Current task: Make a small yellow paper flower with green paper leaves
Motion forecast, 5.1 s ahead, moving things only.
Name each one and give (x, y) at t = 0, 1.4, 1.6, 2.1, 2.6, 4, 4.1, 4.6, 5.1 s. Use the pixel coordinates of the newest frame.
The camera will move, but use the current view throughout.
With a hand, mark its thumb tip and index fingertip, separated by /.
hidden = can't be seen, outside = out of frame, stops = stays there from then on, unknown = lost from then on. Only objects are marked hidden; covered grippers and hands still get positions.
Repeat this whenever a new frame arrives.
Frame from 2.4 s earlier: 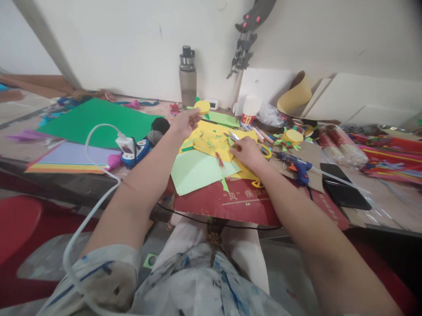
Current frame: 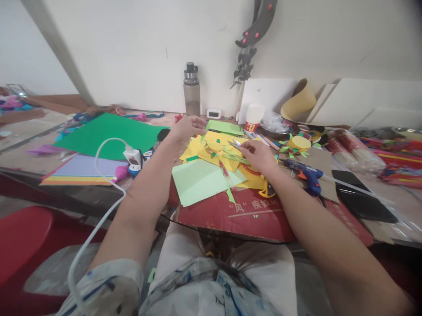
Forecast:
round yellow paper flower cap: (212, 144) (218, 147) (221, 149) (228, 131) (230, 130) (235, 135) stops
white flower base with green paper leaves: (219, 147) (224, 147) (227, 148) (229, 136) (232, 135) (236, 142) stops
red-handled scissors: (241, 148) (242, 149) (242, 149) (249, 162) stops
left hand: (207, 134)/(206, 127) (215, 146)/(209, 147) (218, 148)/(213, 144) (227, 133)/(220, 131) (228, 132)/(221, 132) (234, 136)/(227, 136) (234, 136)/(228, 137) (236, 138)/(229, 140) (232, 135)/(232, 140)
right hand: (241, 149)/(239, 150) (232, 154)/(239, 156) (232, 153)/(241, 155) (241, 139)/(248, 144) (249, 140)/(250, 130) (243, 137)/(241, 145) (242, 137)/(241, 147) (239, 141)/(243, 150) (243, 138)/(243, 146)

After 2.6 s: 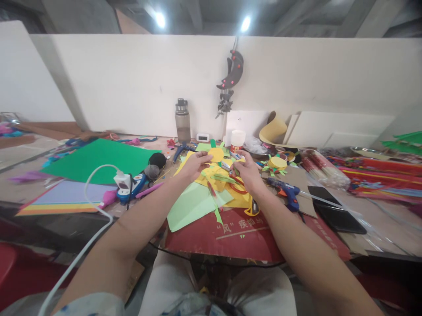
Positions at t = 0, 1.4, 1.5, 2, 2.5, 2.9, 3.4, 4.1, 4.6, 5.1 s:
round yellow paper flower cap: (216, 154) (221, 159) stops
white flower base with green paper leaves: (218, 159) (222, 165) (222, 165) (224, 166) (223, 168) (222, 167) (224, 165) stops
left hand: (215, 156)/(209, 156) (220, 160)/(215, 160) (220, 160)/(215, 160) (222, 161)/(217, 163) (219, 158)/(220, 163) (218, 157)/(219, 162) (225, 163)/(220, 162) (224, 167)/(219, 159) (224, 167)/(220, 160) (225, 168)/(222, 160)
right hand: (234, 163)/(235, 154) (228, 160)/(228, 167) (227, 161)/(228, 169) (225, 164)/(229, 172) (227, 162)/(229, 169) (228, 162)/(228, 168) (225, 163)/(229, 169) (227, 164)/(226, 163) stops

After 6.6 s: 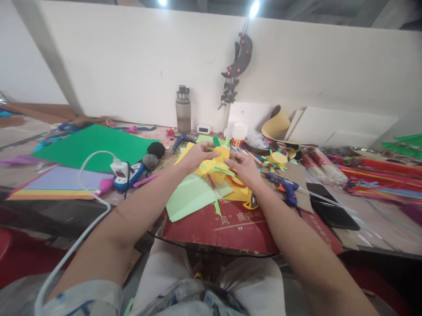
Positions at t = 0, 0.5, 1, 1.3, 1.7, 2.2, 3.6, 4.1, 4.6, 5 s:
left hand: (221, 154)/(219, 148) (220, 149)/(213, 147) (223, 154)/(214, 151) (224, 156)/(216, 153) (219, 144)/(215, 146) (226, 167)/(225, 152) (220, 162)/(218, 153) (222, 169)/(224, 154) (223, 169)/(223, 152) (219, 163)/(221, 157)
right hand: (223, 160)/(224, 158) (233, 152)/(227, 160) (226, 157)/(225, 160) (226, 157)/(227, 161) (230, 154)/(232, 156) (229, 154)/(228, 157) (227, 165)/(227, 168) (219, 167)/(224, 152) (221, 165)/(223, 154) (222, 163)/(222, 155)

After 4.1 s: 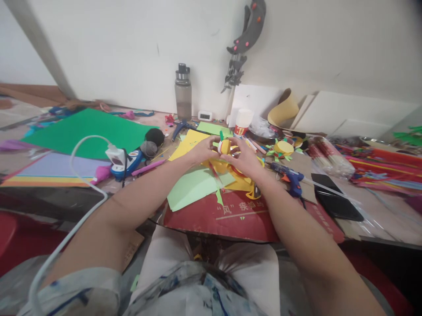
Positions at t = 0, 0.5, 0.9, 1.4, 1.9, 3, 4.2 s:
round yellow paper flower cap: (226, 147) (226, 146) (227, 146) (233, 142) (224, 144) (226, 143) (220, 134)
white flower base with green paper leaves: (220, 147) (222, 146) (219, 144) (222, 158) (223, 154) stops
red-handled scissors: (237, 168) (237, 168) (237, 168) (237, 168) (237, 168) (237, 168) (243, 159)
left hand: (225, 158)/(226, 142) (225, 157)/(226, 140) (221, 151)/(223, 145) (217, 154)/(214, 139) (226, 149)/(228, 141) (225, 154)/(229, 137) (220, 139)/(222, 129)
right hand: (221, 156)/(226, 140) (223, 153)/(226, 141) (224, 152)/(225, 143) (236, 136)/(234, 143) (228, 144)/(226, 146) (241, 134)/(239, 138) (246, 159)/(251, 143)

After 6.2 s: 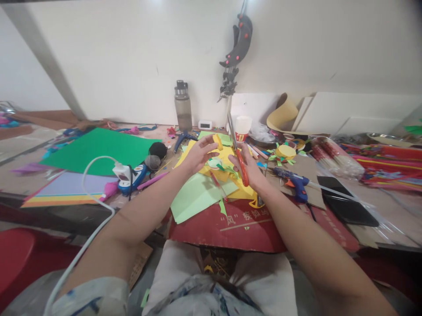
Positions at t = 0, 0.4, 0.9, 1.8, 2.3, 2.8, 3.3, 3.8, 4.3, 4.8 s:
round yellow paper flower cap: (217, 143) (220, 145) (219, 144) (205, 134) (208, 134) (212, 138) (212, 138) (215, 140) (214, 138) (211, 138)
red-handled scissors: (238, 154) (242, 153) (236, 150) (237, 156) (233, 159) (231, 160) (234, 153) stops
left hand: (220, 145)/(218, 138) (218, 142)/(217, 145) (217, 145)/(217, 139) (207, 140)/(205, 129) (206, 138)/(207, 132) (216, 140)/(213, 136) (208, 138)/(212, 138) (210, 137)/(215, 141) (209, 133)/(215, 140) (205, 129)/(216, 137)
right hand: (226, 156)/(230, 149) (233, 150)/(238, 142) (226, 154)/(233, 149) (230, 159)/(229, 150) (225, 164)/(228, 166) (222, 164)/(225, 165) (232, 159)/(232, 149) (233, 160)/(232, 150) (235, 161)/(232, 150) (235, 161)/(232, 155)

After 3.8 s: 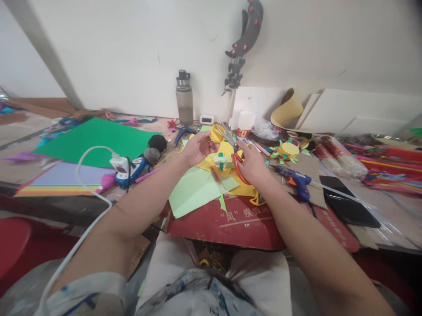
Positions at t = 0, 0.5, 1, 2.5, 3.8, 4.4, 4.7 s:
round yellow paper flower cap: (218, 133) (216, 132) (213, 132) (209, 133) (209, 130) (216, 132) (215, 133)
left hand: (212, 131)/(217, 135) (211, 126)/(217, 134) (207, 122)/(218, 131) (203, 120)/(218, 130) (202, 119)/(215, 128) (216, 136)/(216, 126) (217, 133)/(217, 129)

